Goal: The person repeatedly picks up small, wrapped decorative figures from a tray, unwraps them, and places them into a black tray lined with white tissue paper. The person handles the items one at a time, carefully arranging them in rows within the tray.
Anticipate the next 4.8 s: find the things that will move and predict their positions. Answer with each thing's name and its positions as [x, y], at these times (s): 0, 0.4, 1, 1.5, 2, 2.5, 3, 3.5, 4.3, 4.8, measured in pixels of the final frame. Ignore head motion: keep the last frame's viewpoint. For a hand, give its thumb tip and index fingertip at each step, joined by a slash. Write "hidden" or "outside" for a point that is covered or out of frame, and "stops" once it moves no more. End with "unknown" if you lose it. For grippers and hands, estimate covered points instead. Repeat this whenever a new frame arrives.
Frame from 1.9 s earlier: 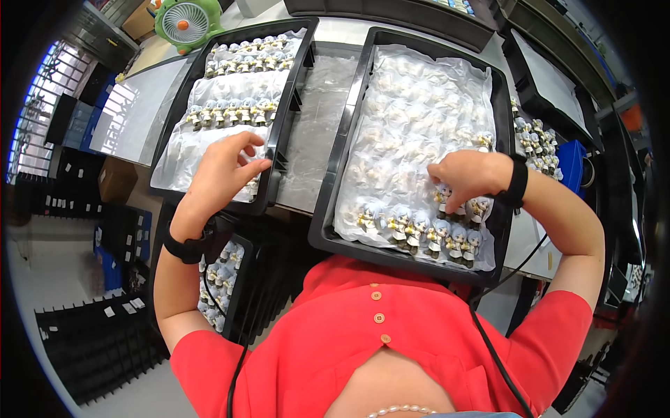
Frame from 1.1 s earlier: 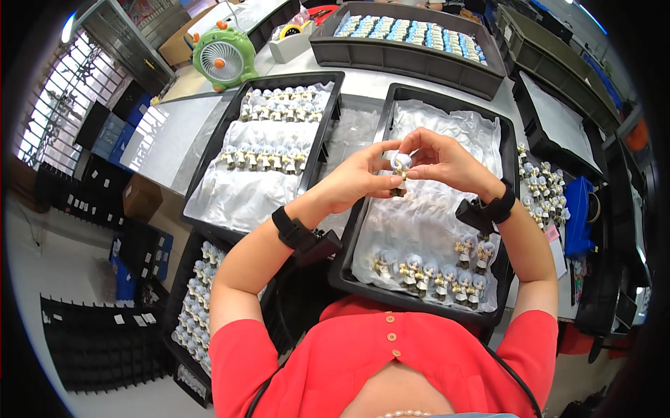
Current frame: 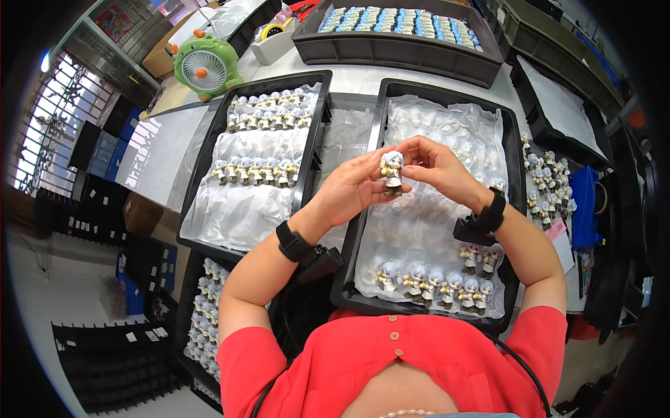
small blue-haired figurine: [392, 172] [392, 171] [387, 164] [386, 168] [390, 176] [394, 180] [398, 184] [402, 186] [397, 176] [389, 168]
left hand: [376, 153]/[399, 150] [382, 160]/[397, 148] [370, 147]/[390, 141] [365, 152]/[389, 149] [377, 155]/[402, 165] [385, 160]/[405, 153] [389, 167]/[403, 155] [392, 173]/[405, 159] [396, 178]/[401, 156] [388, 183]/[392, 149]

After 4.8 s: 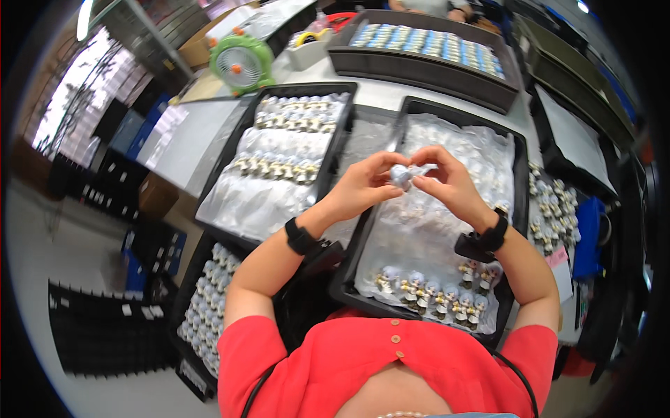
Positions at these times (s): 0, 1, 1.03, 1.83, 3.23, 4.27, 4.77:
small blue-haired figurine: [402, 177] [280, 221] [281, 222] hidden [277, 225] stops
small blue-haired figurine: [386, 279] [386, 279] [386, 279] [394, 200] [406, 177] [405, 170] [397, 182]
left hand: [400, 191]/[407, 161] [282, 228]/[278, 210] [281, 229]/[278, 212] [381, 210]/[387, 167] [408, 178]/[404, 152] [393, 162]/[398, 150] [406, 188]/[403, 154]
right hand: [417, 179]/[413, 161] [424, 178]/[421, 172] [421, 182]/[418, 176] [403, 206]/[394, 182] [417, 176]/[404, 156] [407, 196]/[407, 148] [401, 206]/[399, 163]

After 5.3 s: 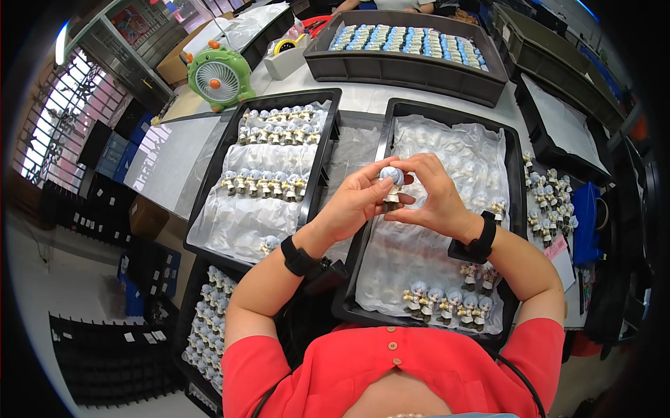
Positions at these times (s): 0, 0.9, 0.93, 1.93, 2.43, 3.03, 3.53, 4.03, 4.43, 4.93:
small blue-haired figurine: [392, 187] [393, 187] [393, 187] [391, 180] [386, 174] [258, 225] [259, 239] [253, 244] stops
small blue-haired figurine: [416, 298] [416, 298] [416, 298] [416, 298] [416, 298] [416, 298] [416, 298] [411, 296] [405, 219] [399, 190]
left hand: [389, 176]/[399, 159] [392, 179]/[406, 162] [392, 181]/[406, 162] [385, 171]/[402, 160] [378, 166]/[394, 155] [261, 231]/[259, 212] [259, 247]/[258, 226] [271, 225]/[268, 200] [397, 227]/[404, 173] [391, 179]/[400, 159]
right hand: [394, 213]/[394, 167] [395, 214]/[396, 167] [395, 214]/[396, 167] [394, 209]/[393, 161] [398, 197]/[395, 160] [399, 194]/[393, 166] [400, 201]/[395, 185] [422, 299]/[407, 280] [409, 229]/[400, 199] [409, 213]/[398, 159]

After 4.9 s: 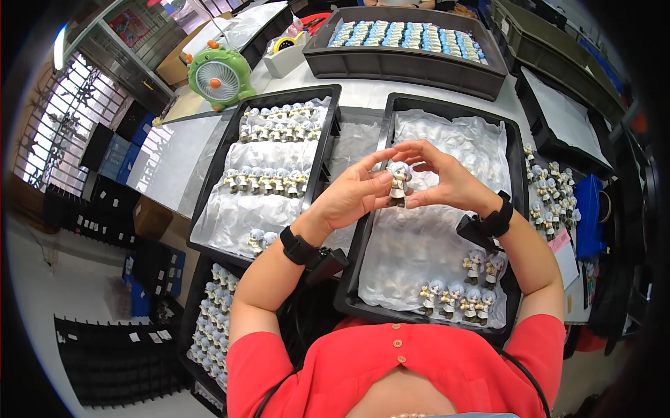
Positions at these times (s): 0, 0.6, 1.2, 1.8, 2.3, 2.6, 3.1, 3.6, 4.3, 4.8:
small blue-haired figurine: [398, 183] [392, 174] [391, 176] [392, 178] [392, 172] [391, 173] [394, 170] [393, 172] [352, 170] [238, 232]
left hand: [390, 172]/[399, 152] [379, 162]/[390, 150] [396, 179]/[394, 153] [392, 174]/[401, 149] [386, 167]/[396, 146] [387, 168]/[397, 145] [386, 174]/[395, 140] [396, 191]/[399, 151] [360, 181]/[348, 158] [239, 237]/[232, 221]
right hand: [409, 206]/[397, 152] [404, 201]/[392, 152] [401, 197]/[389, 156] [396, 205]/[396, 144] [396, 203]/[400, 149] [396, 201]/[402, 159] [397, 197]/[403, 156] [407, 177]/[409, 160] [410, 172]/[405, 158] [405, 175]/[402, 170]

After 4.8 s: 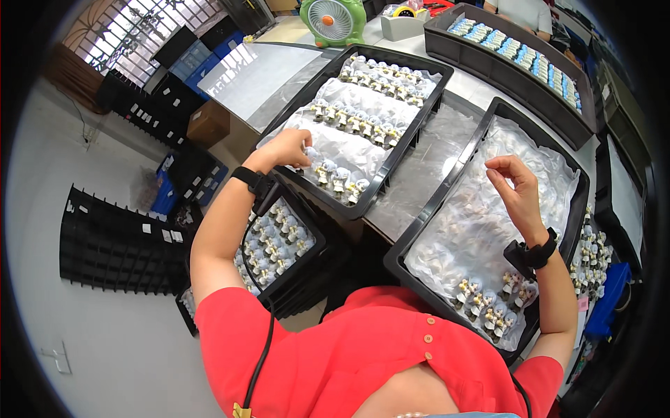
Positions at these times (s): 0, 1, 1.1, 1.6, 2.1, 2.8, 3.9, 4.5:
small blue-haired figurine: [467, 292] [463, 293] [463, 292] [487, 191] [490, 175] [490, 169] [489, 164] [491, 162]
left hand: [306, 164]/[305, 147] [330, 141]/[331, 121] [363, 142]/[367, 124] [490, 181]/[497, 167] [486, 168]/[497, 158] [482, 166]/[490, 155] [482, 151]/[487, 145] [479, 151]/[493, 137]
right hand: [491, 172]/[490, 166] [467, 303]/[463, 278] [468, 298]/[462, 277] [488, 197]/[490, 178] [497, 182]/[494, 158] [481, 195]/[493, 144] [482, 194]/[493, 139] [482, 191]/[499, 138]

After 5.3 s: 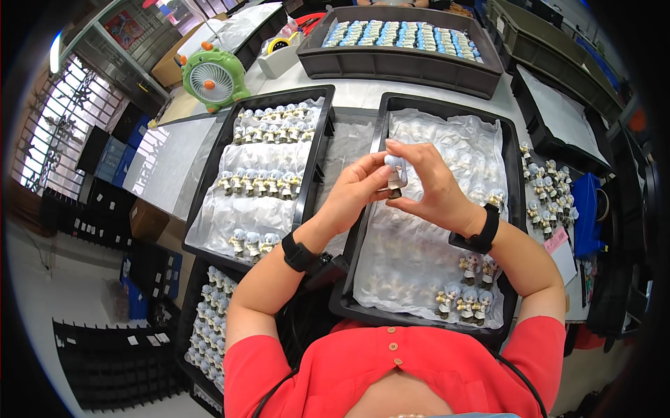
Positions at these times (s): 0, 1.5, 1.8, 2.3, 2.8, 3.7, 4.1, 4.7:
small blue-haired figurine: [395, 176] [389, 178] [387, 175] [329, 163] [220, 228] [225, 244] stops
small blue-haired figurine: [469, 269] [469, 269] [469, 269] [469, 269] [469, 269] [470, 263] [408, 217] [391, 180]
left hand: [389, 170]/[394, 155] [381, 167]/[391, 137] [375, 158]/[391, 139] [344, 136]/[353, 128] [227, 230]/[222, 213] [271, 212]/[268, 185] [398, 198]/[410, 166] [394, 183]/[395, 150]
right hand: [396, 198]/[390, 145] [395, 213]/[389, 154] [396, 202]/[393, 152] [405, 174]/[399, 141] [402, 175]/[395, 145] [477, 266]/[474, 242] [422, 213]/[418, 188] [402, 184]/[394, 154]

